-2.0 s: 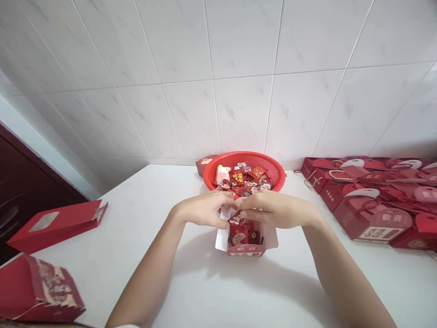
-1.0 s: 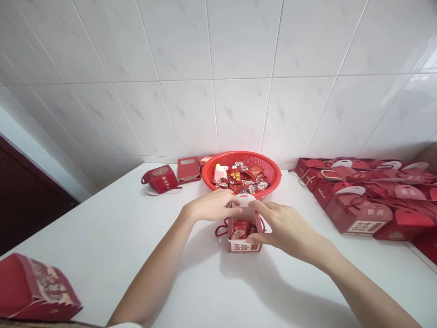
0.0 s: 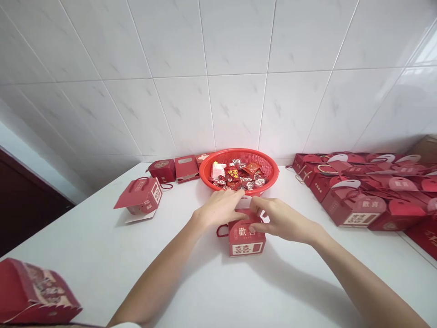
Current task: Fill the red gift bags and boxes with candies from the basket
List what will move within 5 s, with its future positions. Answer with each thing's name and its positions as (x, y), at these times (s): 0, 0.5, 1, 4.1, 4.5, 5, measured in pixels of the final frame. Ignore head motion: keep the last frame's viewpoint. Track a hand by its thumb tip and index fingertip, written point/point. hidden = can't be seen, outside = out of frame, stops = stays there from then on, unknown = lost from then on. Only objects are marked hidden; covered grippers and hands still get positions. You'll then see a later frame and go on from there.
red gift box with red cord handles: (247, 233) (248, 234) (248, 234) (402, 228) stops
red gift box with red cord handles: (140, 198) (140, 198) (140, 198) (171, 185) (193, 195) (242, 227)
left hand: (248, 215)/(239, 209) (245, 229)/(237, 223) (246, 231)/(238, 221) (171, 175)/(171, 172) (186, 164)/(191, 164) (245, 197)/(248, 204)
right hand: (253, 225)/(253, 218) (260, 220)/(267, 225) (264, 228)/(267, 219) (346, 170)/(345, 165) (266, 182)/(257, 175) (256, 228)/(261, 232)

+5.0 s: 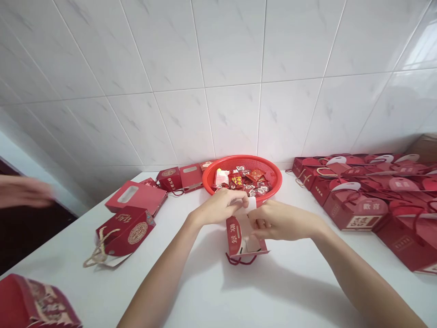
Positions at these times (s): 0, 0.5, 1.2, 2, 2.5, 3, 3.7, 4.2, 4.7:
handful of red wrapped candies: hidden hidden hidden (260, 168) (269, 157) stops
left hand: (244, 204)/(248, 211) (217, 237)/(236, 211) (243, 180)/(246, 177) (256, 164)/(255, 162) (250, 179)/(251, 176) unknown
right hand: (257, 235)/(262, 239) (269, 227)/(260, 222) (259, 159)/(261, 160) (263, 161)/(267, 158) (267, 156)/(269, 156) (265, 157)/(267, 157) stops

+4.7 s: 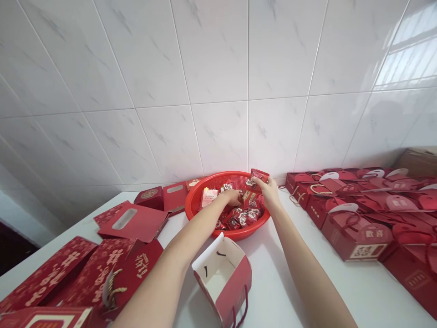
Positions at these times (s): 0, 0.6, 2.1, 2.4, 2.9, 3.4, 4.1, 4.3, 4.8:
red gift box with red cord handles: (223, 280) (223, 280) (231, 279) (233, 282) (231, 291) (229, 303) (224, 315) (224, 315) outside
handful of red wrapped candies: (259, 178) (259, 176) (223, 214) (231, 258) (229, 272) hidden hidden hidden hidden
left hand: (240, 207)/(241, 205) (238, 174)/(234, 180) (211, 237)/(217, 237) (213, 238)/(219, 242) (215, 269)/(217, 248) (223, 312)/(222, 294) (223, 287)/(228, 271) (229, 287)/(229, 272) (245, 292)/(248, 270)
right hand: (253, 177)/(256, 176) (254, 173)/(256, 173) (218, 217)/(225, 219) (225, 254)/(220, 250) (250, 278)/(246, 262) (243, 269)/(240, 247) (236, 290)/(239, 289) (255, 297)/(267, 302) (281, 325)/(274, 310)

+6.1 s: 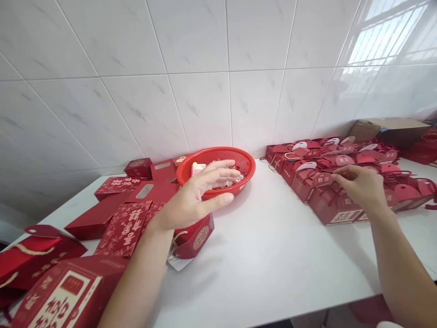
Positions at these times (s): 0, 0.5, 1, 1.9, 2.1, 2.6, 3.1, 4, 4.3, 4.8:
red gift box with red cord handles: (384, 195) (360, 201) stops
dark red gift box with round emblem and beige rope handles: (194, 237) (194, 237) (194, 237) (226, 225) (225, 227) (250, 218) (234, 222) (239, 227) (239, 225) (236, 228)
left hand: (234, 196)/(241, 178) (195, 194)/(198, 181) (198, 205)/(194, 205) (211, 202)/(214, 195) (216, 192)/(217, 188) (237, 220)/(237, 208) (220, 199)/(227, 206) (221, 228)/(228, 208) (226, 230)/(224, 205) (226, 233)/(223, 208)
right hand: (331, 176)/(333, 176) (327, 174)/(333, 175) (202, 236)/(204, 238) (212, 229)/(210, 235) (227, 193)/(232, 197) (257, 174)/(264, 180) (255, 189)/(250, 181) (250, 204)/(248, 201) (253, 196)/(241, 189) (235, 216)/(252, 215)

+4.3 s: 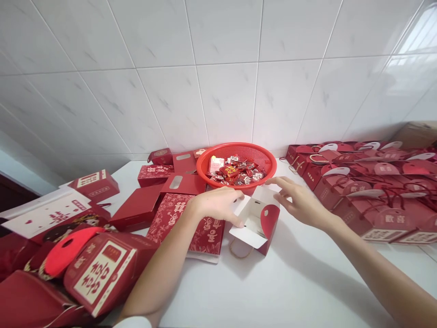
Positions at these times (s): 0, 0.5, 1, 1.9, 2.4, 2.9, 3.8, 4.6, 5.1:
dark red gift box with round emblem and beige rope handles: (257, 223) (254, 227) (257, 227) (243, 217) stops
handful of red wrapped candies: hidden hidden hidden hidden hidden (239, 169) (247, 162) (251, 157) (256, 154)
left hand: (245, 227)/(243, 201) (244, 230)/(241, 204) (241, 230)/(238, 208) (238, 172)/(241, 169) (226, 179)/(230, 169) (232, 177)/(233, 169) (229, 166)/(234, 164) (240, 157)/(237, 163) (250, 155)/(255, 147)
right hand: (276, 196)/(262, 188) (255, 214)/(273, 215) (279, 229)/(265, 209) (252, 167)/(247, 160) (250, 166)/(248, 166) (241, 175)/(249, 172) (248, 167)/(249, 166) (251, 155)/(253, 154) (251, 146)/(251, 149)

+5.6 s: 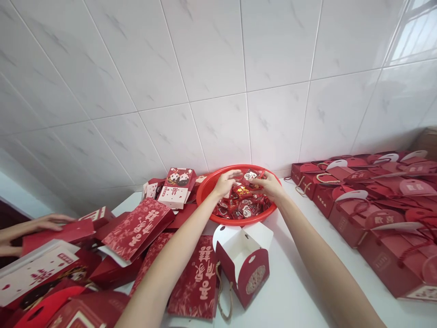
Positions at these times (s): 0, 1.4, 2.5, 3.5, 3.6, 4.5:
dark red gift box with round emblem and beige rope handles: (243, 265) (243, 265) (246, 265) (245, 273) (245, 272) (244, 278)
handful of red wrapped candies: (254, 179) (253, 179) (240, 212) (237, 272) (237, 272) hidden
left hand: (235, 186)/(245, 174) (239, 180)/(237, 180) (217, 265)/(221, 248) unknown
right hand: (247, 180)/(250, 175) (246, 180)/(251, 175) (241, 229)/(239, 215) (253, 237)/(249, 227) (261, 242)/(256, 232) (249, 267)/(251, 250)

